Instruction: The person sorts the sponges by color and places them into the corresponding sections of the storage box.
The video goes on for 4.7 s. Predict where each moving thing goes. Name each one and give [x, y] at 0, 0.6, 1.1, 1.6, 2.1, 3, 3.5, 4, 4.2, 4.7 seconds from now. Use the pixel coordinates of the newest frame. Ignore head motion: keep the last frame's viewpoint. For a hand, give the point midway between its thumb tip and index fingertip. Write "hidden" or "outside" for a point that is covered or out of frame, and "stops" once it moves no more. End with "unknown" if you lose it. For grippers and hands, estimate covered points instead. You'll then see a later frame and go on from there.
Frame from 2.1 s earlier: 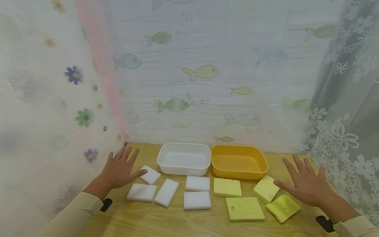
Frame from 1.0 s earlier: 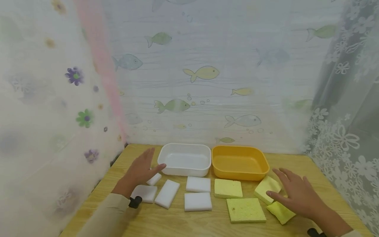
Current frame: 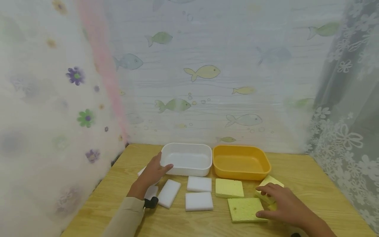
thin yellow sponge with a dark spot: [246, 210] [246, 210] [247, 209] [246, 208] [243, 204] [225, 176] [213, 167] [203, 160] [199, 160] [194, 158]
right hand: [254, 200] [255, 205] [254, 208] [254, 209] [252, 204] [233, 180] [221, 170] [211, 162] [207, 161] [201, 159]

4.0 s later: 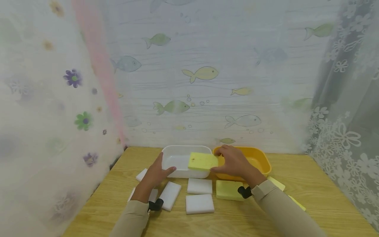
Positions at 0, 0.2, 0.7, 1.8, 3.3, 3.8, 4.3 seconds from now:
thin yellow sponge with a dark spot: [203, 161] [199, 161] [194, 160] [185, 157] [182, 166] stops
right hand: [211, 164] [207, 163] [201, 161] [191, 157] [187, 162] [192, 161] [201, 164]

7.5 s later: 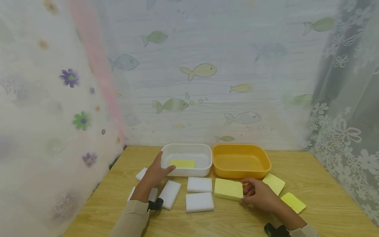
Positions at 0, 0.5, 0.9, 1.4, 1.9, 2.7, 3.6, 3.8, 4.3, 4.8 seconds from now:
thick yellow sponge: [229, 189] [229, 189] [229, 190] [228, 189] [227, 189] [226, 187] [225, 183] [225, 180] [223, 175] [216, 166]
right hand: [238, 192] [238, 192] [238, 192] [238, 191] [237, 191] [237, 190] [236, 187] [236, 184] [233, 179] [226, 170]

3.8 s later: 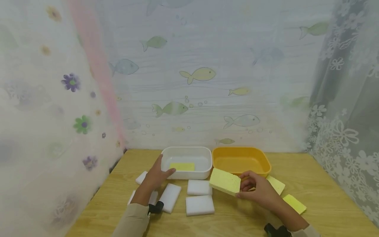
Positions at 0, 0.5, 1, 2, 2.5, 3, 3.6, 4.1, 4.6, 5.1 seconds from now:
thick yellow sponge: [225, 182] [223, 177] [216, 168] [206, 159] [203, 157] [202, 157] [203, 157] [202, 161] stops
right hand: [236, 186] [233, 181] [226, 172] [214, 163] [209, 162] [206, 160] [204, 162] [203, 164] [206, 165] [207, 165]

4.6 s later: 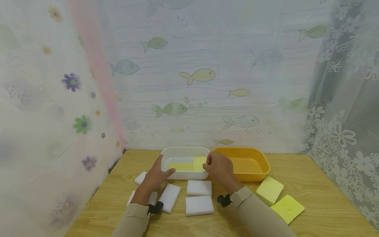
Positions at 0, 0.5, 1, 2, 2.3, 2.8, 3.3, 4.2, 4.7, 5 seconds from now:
right hand: [205, 165] [206, 165] [212, 168] [232, 173] [242, 174] [264, 177] [275, 179] [272, 188] stops

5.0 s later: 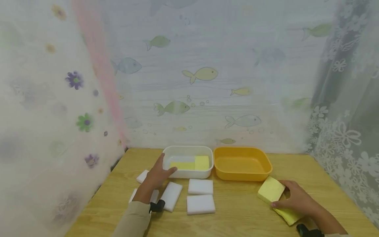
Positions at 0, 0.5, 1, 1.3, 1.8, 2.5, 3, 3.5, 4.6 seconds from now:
thick yellow sponge: [271, 190] [271, 191] [271, 194] [270, 196] [267, 197] [259, 195] [252, 191] [240, 181] [223, 159]
right hand: [273, 191] [274, 192] [273, 195] [272, 196] [270, 196] [261, 194] [252, 189] [241, 180] [223, 161]

